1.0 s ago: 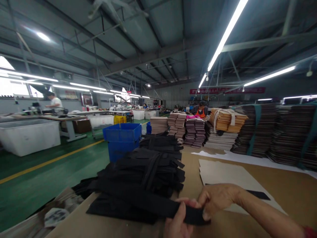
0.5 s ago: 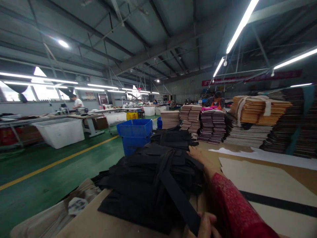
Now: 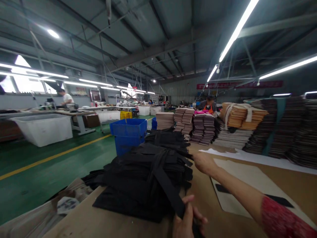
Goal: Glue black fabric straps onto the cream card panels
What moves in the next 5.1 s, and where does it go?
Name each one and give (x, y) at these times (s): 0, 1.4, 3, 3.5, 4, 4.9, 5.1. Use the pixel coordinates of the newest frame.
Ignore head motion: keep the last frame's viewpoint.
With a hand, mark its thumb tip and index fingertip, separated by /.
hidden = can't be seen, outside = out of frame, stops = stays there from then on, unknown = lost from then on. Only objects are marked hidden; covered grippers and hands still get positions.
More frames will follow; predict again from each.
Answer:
bunch of black fabric straps: (176, 202) (205, 178) hidden outside hidden hidden hidden
cream card panel with black stripe: (250, 188) (250, 188) outside hidden hidden hidden hidden
left hand: (190, 198)/(192, 197) (213, 165)/(210, 166) unknown
right hand: (192, 159)/(194, 159) (273, 184)/(272, 181) outside/(308, 237) unknown

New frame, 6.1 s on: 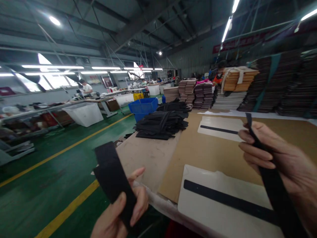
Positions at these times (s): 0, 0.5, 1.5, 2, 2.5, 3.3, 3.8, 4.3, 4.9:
bunch of black fabric straps: (118, 188) (170, 184) (90, 162) (176, 196) (190, 188) (190, 189) (189, 188) (183, 188) (181, 188)
black fabric strap: (271, 182) (264, 183) (243, 182) (235, 181) (226, 180) (226, 184) (222, 182) (222, 178) (221, 179)
left hand: (128, 190)/(142, 173) (166, 189)/(172, 192) (92, 159)/(92, 161) (169, 192)/(172, 193) (183, 191)/(191, 180) (183, 191)/(190, 181) (180, 190)/(188, 182) (174, 188)/(188, 180) (172, 187)/(187, 178)
right hand: (250, 132)/(249, 132) (242, 165)/(244, 176) unknown

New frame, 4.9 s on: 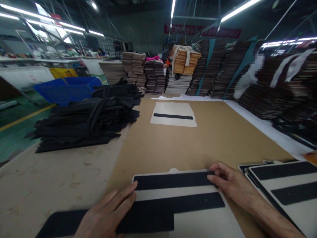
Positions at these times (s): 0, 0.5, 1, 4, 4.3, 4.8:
bunch of black fabric straps: (126, 219) (127, 219) (128, 219) (146, 128) (152, 120) (126, 193)
cream card panel with black stripe: (173, 114) (173, 114) (173, 114) (173, 114) (173, 113) (171, 168)
right hand: (209, 175)/(210, 174) (208, 174)/(210, 174) (209, 172)/(209, 173) (209, 143)/(205, 132) (188, 121)/(188, 120) (206, 194)/(201, 174)

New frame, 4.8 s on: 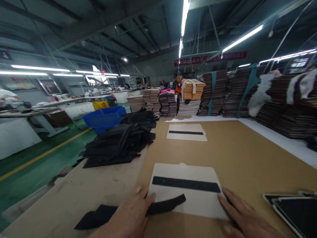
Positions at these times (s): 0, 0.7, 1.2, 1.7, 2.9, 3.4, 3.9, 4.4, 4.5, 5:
bunch of black fabric straps: (146, 209) (159, 233) outside outside (126, 236) outside (141, 215) (146, 232) stops
cream card panel with black stripe: (186, 188) (183, 222) stops
black fabric strap: hidden hidden (179, 217) (231, 227) outside (221, 191) (187, 187) (185, 200) stops
left hand: (139, 225)/(151, 207) outside outside outside (135, 237)/(158, 209) outside/(95, 233) (136, 221)/(150, 200) outside/(150, 218) outside/(149, 217) outside/(149, 218)
right hand: (226, 224)/(218, 199) (183, 206)/(180, 203) (185, 214)/(185, 218) (228, 161)/(227, 165) (148, 226)/(147, 228) (189, 162)/(194, 170) (160, 180)/(163, 181) (158, 193)/(158, 195) stops

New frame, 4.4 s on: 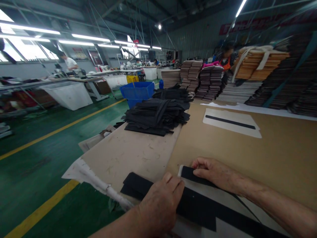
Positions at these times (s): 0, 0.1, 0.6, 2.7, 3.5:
bunch of black fabric straps: (181, 201) (180, 200) (181, 200) (174, 196) (154, 180)
black fabric strap: (228, 192) (227, 191) (223, 191) (224, 183) hidden
left hand: (172, 207)/(184, 190) (172, 205)/(183, 190) (170, 204)/(183, 190) (163, 196)/(178, 180) (175, 188)/(187, 172)
right hand: (195, 173)/(194, 174) (195, 174)/(193, 175) (193, 174)/(192, 174) (274, 203)/(272, 203) (285, 225)/(242, 191)

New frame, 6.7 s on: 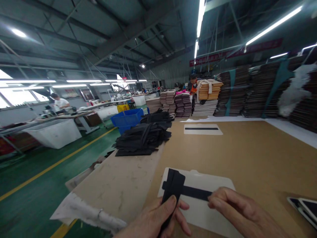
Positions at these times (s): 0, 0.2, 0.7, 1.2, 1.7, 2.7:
bunch of black fabric straps: (171, 195) (179, 194) (180, 195) (159, 196) (162, 189) (165, 190)
black fabric strap: hidden hidden (192, 191) (238, 180) (203, 177) (199, 181)
left hand: (176, 193)/(190, 209) (186, 196)/(197, 209) (189, 200)/(195, 233) (153, 197)/(164, 192) (161, 194)/(170, 182) (162, 194)/(169, 183)
right hand: (213, 200)/(214, 213) (200, 193)/(192, 181) (198, 189)/(199, 207) (203, 152)/(209, 160) (177, 167)/(179, 170) (176, 171)/(177, 173)

